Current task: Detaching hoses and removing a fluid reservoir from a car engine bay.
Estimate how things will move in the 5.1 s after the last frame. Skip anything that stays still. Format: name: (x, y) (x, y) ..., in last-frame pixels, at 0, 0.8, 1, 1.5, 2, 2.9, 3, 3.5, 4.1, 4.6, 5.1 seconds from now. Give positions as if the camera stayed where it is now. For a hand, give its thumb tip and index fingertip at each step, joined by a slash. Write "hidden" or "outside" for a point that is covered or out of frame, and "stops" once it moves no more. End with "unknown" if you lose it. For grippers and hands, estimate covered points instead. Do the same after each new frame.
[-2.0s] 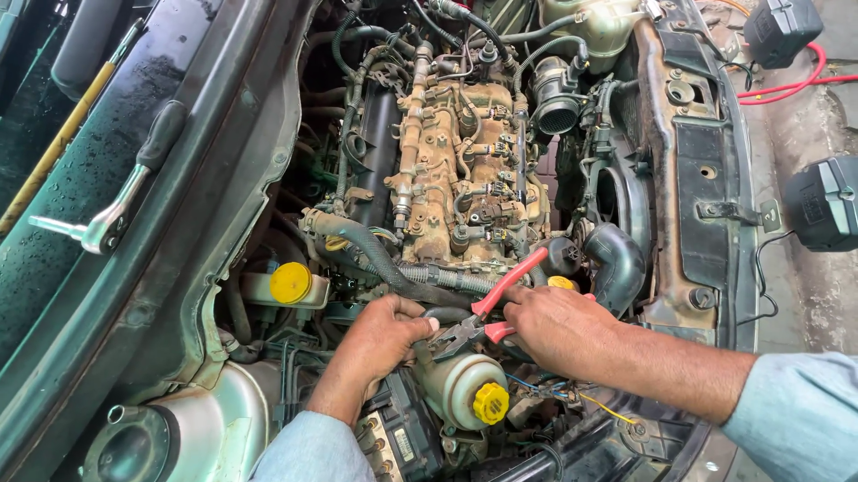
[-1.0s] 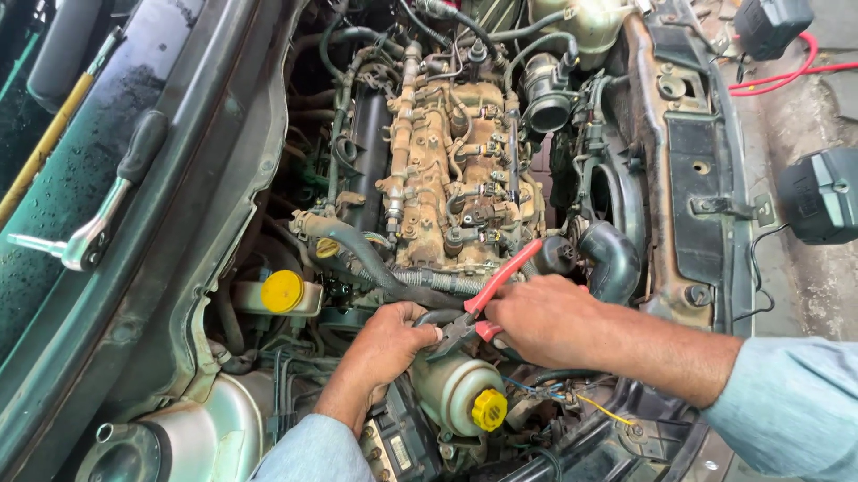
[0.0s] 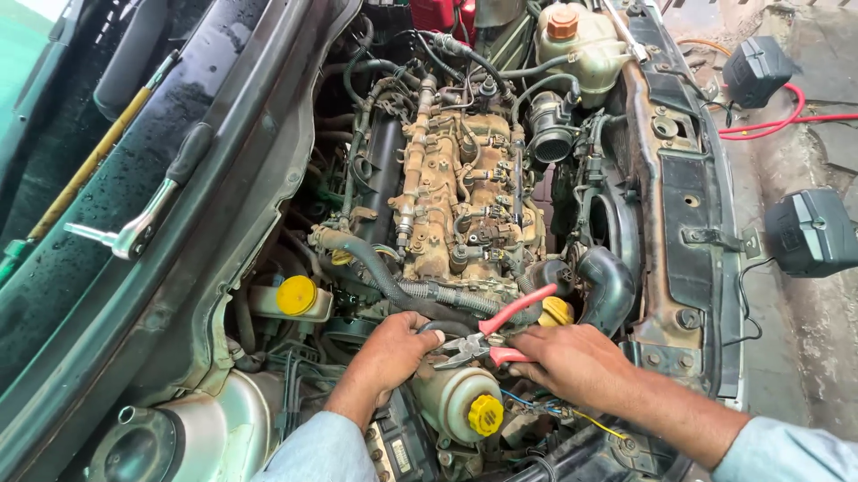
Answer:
red-handled pliers: (491, 345) (471, 265) (475, 272) (496, 353) (466, 333) (470, 333) (469, 332) (469, 332) (468, 330) (473, 338) (465, 379)
right hand: (515, 377)/(514, 351) (504, 278)/(489, 324) (512, 286)/(510, 339) (518, 370)/(517, 347) (504, 355)/(492, 329) (530, 350)/(459, 298) (529, 349)/(457, 302) (536, 341)/(452, 309) (537, 325)/(451, 306) (546, 348)/(463, 309) (530, 411)/(471, 339)

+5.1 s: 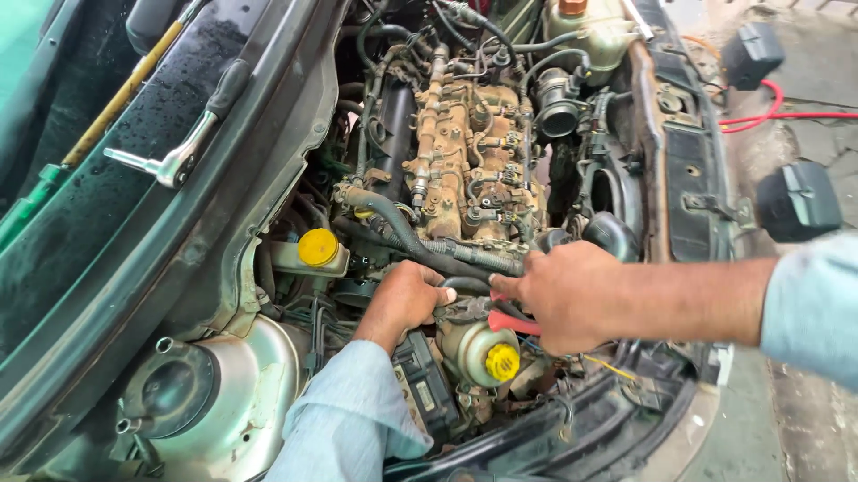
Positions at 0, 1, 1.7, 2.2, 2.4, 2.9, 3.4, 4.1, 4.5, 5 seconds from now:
red-handled pliers: (493, 315) (493, 304) (500, 313) (502, 310) (502, 309) (505, 304) (504, 308) (508, 295) stops
left hand: (455, 295)/(448, 287) (453, 288)/(455, 286) (453, 287)/(458, 286) (453, 289)/(458, 286) (454, 287)/(459, 286) (456, 273)/(453, 270) (458, 287)/(448, 293) (457, 270)/(448, 283) (460, 272)/(448, 280) (454, 275)/(457, 286)
right hand: (558, 337)/(497, 280) (567, 336)/(508, 282) (565, 358)/(513, 292) (548, 350)/(521, 286) (553, 350)/(515, 292) (543, 355)/(517, 282) (533, 372)/(515, 289) (553, 332)/(514, 283) stops

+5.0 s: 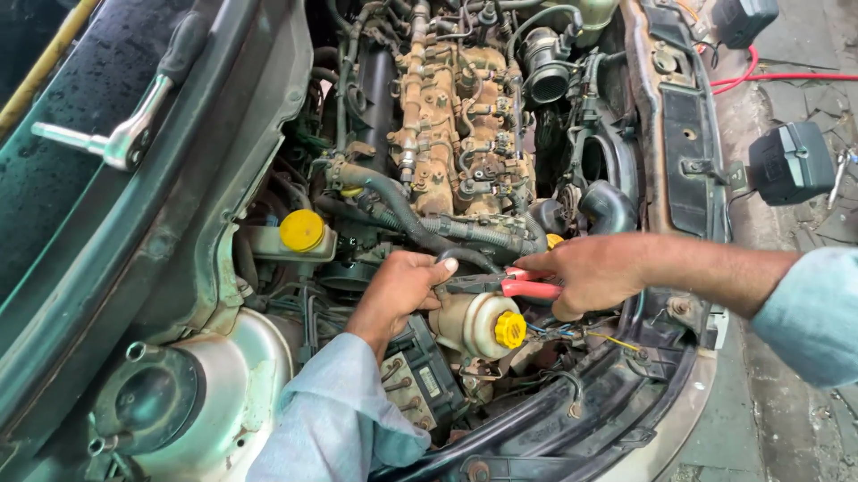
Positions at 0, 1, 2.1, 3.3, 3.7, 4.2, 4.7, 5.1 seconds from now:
left hand: (453, 260)/(455, 271) (457, 250)/(447, 259) (446, 262)/(451, 269) (444, 293)/(450, 272) (444, 296)/(450, 273) (443, 294)/(448, 274) (444, 295)/(450, 272) (436, 303)/(439, 298)
right hand: (565, 316)/(518, 263) (555, 323)/(522, 265) (551, 316)/(540, 293) (549, 330)/(533, 296) (557, 328)/(564, 314) (552, 330)/(537, 289) (571, 321)/(536, 289) (578, 324)/(519, 273)

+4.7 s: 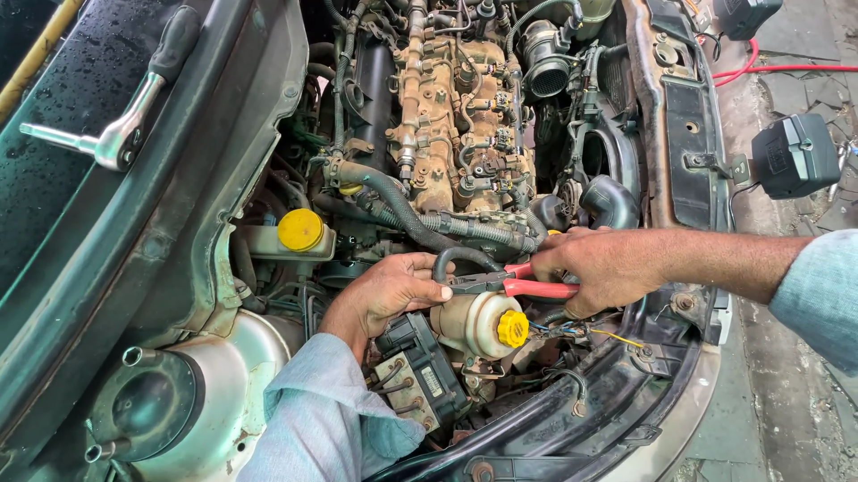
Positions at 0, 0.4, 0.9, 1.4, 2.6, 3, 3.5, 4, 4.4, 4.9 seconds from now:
left hand: (447, 294)/(453, 270) (438, 302)/(442, 297) (442, 302)/(445, 299) (438, 291)/(444, 288) (439, 280)/(438, 280) (441, 278)/(434, 279) (440, 275)/(436, 282) (438, 272)/(438, 276) stops
right hand: (576, 319)/(540, 287) (583, 322)/(522, 270) (582, 335)/(522, 261) (567, 337)/(515, 278) (566, 341)/(530, 284) (559, 339)/(520, 288) (552, 340)/(523, 279) (558, 329)/(527, 267) (572, 321)/(521, 267) (570, 303)/(513, 256)

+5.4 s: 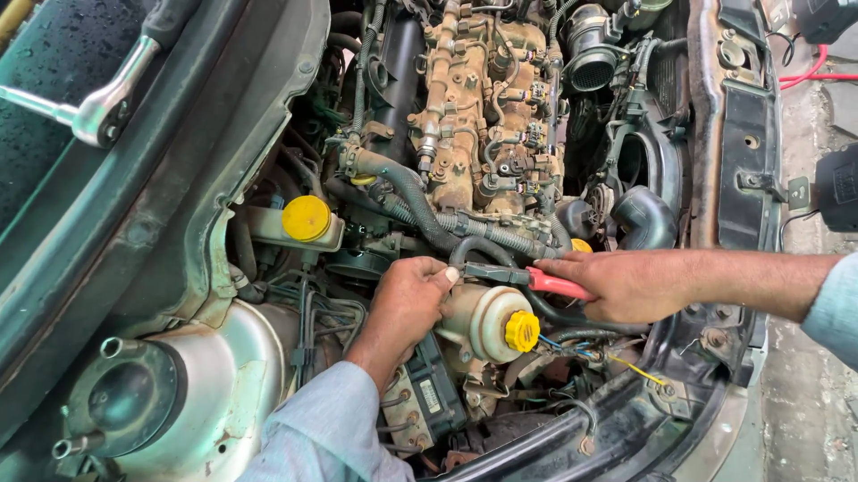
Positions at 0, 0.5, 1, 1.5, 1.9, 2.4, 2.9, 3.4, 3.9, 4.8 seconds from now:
left hand: (456, 271)/(458, 276) (454, 270)/(457, 270) (450, 259)/(454, 268) (449, 256)/(452, 264) (450, 254)/(451, 262) (453, 252)/(455, 269) (457, 261)/(460, 267) (456, 264)/(458, 266) (453, 264)/(456, 260) (456, 288)/(457, 265)
right hand: (583, 311)/(535, 257) (585, 324)/(535, 269) (583, 335)/(535, 272) (572, 342)/(532, 281) (575, 344)/(535, 283) (583, 349)/(543, 291) (576, 327)/(533, 258) (580, 316)/(533, 254) (575, 307)/(533, 244) (568, 332)/(560, 322)

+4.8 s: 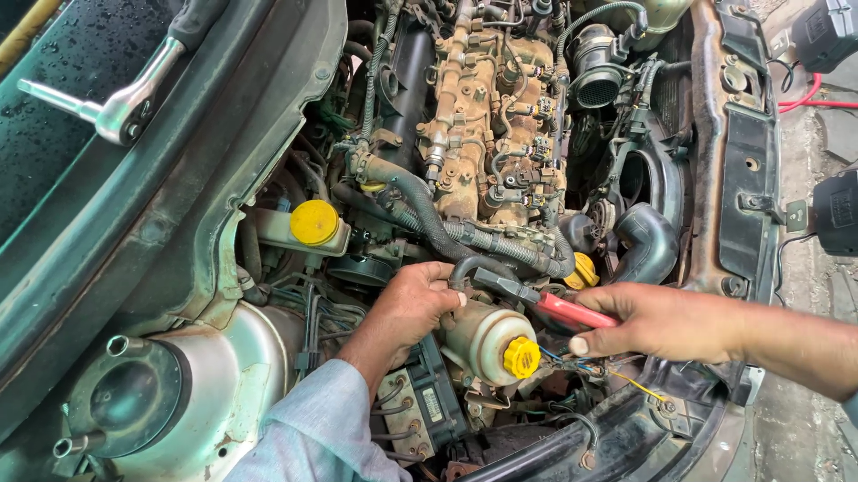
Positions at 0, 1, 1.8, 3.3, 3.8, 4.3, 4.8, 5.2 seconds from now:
red-handled pliers: (543, 300) (533, 300) (533, 306) (528, 318) (530, 318) (536, 316) stops
left hand: (464, 299)/(464, 275) (475, 297)/(475, 282) (467, 285)/(468, 281) (469, 289)/(452, 301) (471, 286)/(464, 286) (478, 281)/(464, 295) (477, 280)/(461, 294) (469, 286)/(466, 300)
right hand: (576, 350)/(568, 338) (574, 363)/(534, 294) (592, 364)/(542, 308) (575, 381)/(534, 318) (577, 381)/(539, 310) (563, 383)/(535, 304) (567, 378)/(543, 296) (580, 366)/(548, 303)

